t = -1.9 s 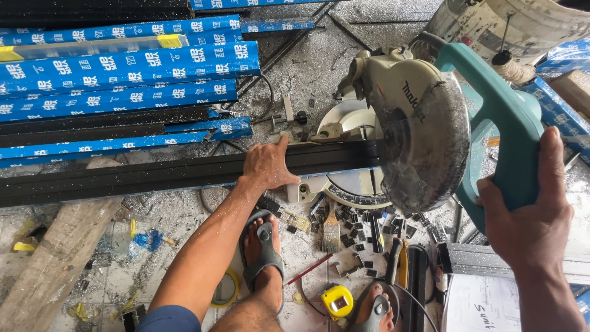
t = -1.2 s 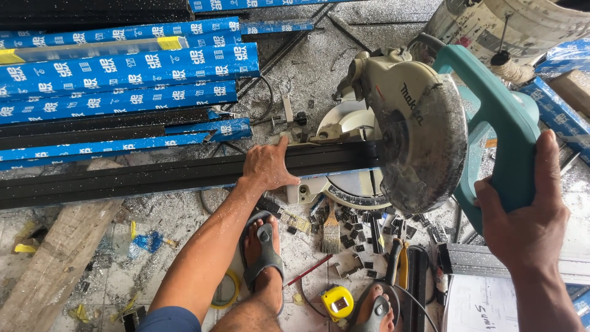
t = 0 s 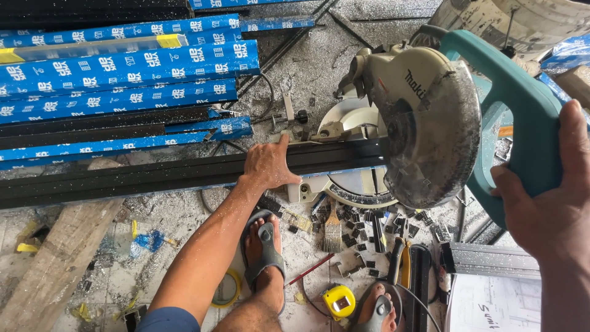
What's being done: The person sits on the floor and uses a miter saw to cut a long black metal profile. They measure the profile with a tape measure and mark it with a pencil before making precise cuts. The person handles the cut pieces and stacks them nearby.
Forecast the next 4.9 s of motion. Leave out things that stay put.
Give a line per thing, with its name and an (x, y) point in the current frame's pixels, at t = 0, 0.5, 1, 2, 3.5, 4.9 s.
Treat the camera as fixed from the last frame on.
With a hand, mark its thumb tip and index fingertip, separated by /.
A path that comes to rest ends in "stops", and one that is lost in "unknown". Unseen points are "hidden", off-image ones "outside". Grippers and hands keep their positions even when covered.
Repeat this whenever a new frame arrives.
long black metal profile: (194, 172) (193, 173) (193, 173) (192, 173) (192, 174) (135, 213)
left hand: (302, 180)/(286, 142) (302, 180)/(287, 140) (302, 180)/(287, 140) (301, 180)/(286, 142) (291, 182)/(277, 139) (252, 272)/(248, 253)
right hand: (498, 171)/(572, 107) (499, 172)/(571, 109) (495, 176)/(570, 118) (488, 187)/(563, 134) (488, 187)/(561, 135) unknown

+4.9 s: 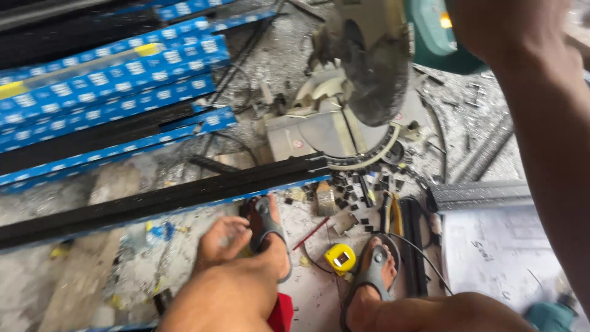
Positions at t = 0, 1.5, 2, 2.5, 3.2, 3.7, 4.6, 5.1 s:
long black metal profile: (166, 201) (166, 201) (166, 201) (172, 216) (173, 216) (172, 215) (185, 210) (185, 210)
white marker pen: hidden hidden (296, 141) (309, 130) (296, 133) (289, 131) (338, 145) (326, 145)
black marker cap: hidden hidden (302, 190) (253, 163) (250, 166) (251, 166) (306, 193) (317, 203)
left hand: (252, 237)/(246, 222) (295, 225)/(295, 209) (302, 192)/(289, 212) (259, 165)/(249, 176) (255, 167)/(247, 176) (255, 167)/(247, 176) (308, 193)/(306, 199) (317, 205)/(321, 215)

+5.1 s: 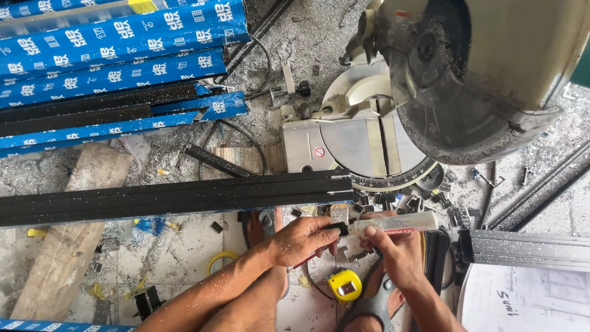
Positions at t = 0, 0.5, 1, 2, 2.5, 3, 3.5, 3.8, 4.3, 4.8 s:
white marker pen: (396, 225) (395, 234) (512, 325) (464, 285) stops
black marker cap: (338, 229) (352, 238) (483, 297) hidden hidden hidden hidden hidden hidden hidden
short black profile offcut: (358, 253) (358, 253) (358, 253) (358, 253) (361, 244) (364, 209) (342, 183) stops
left hand: (339, 234)/(341, 243) (358, 248)/(346, 236) (313, 264)/(305, 251) (314, 240)/(309, 233) (341, 262)/(335, 227) (348, 235)/(341, 200) (343, 209)/(338, 154) (343, 203)/(339, 149) (340, 202)/(339, 152) (343, 203)/(339, 156)
right hand: (367, 229)/(363, 232) (381, 235)/(375, 247) (491, 305)/(499, 305) (368, 267)/(370, 244) (361, 255)/(365, 221) (370, 233)/(363, 178) (361, 203)/(347, 157) (361, 203)/(346, 156) (374, 211)/(370, 162) (361, 230)/(375, 189)

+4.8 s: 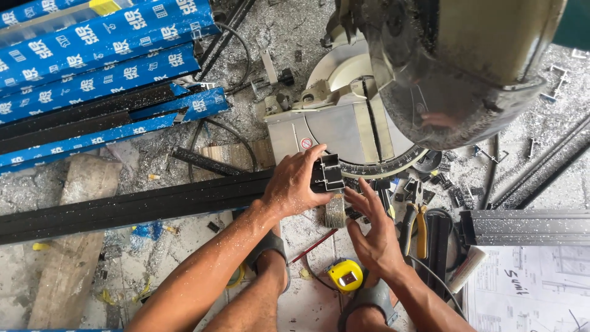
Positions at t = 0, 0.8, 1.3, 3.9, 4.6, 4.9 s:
long black metal profile: (171, 201) (169, 206) (169, 205) (122, 229) stops
teal corded electric drill: hidden hidden hidden outside (325, 231) (328, 219)
left hand: (332, 195)/(324, 147) (336, 191)/(329, 153) (334, 188)/(327, 154) (334, 192)/(328, 159) stops
right hand: (351, 222)/(362, 179) (345, 220)/(363, 177) (341, 261)/(339, 243) outside/(493, 277) (324, 243)/(356, 223) (324, 231)/(355, 210)

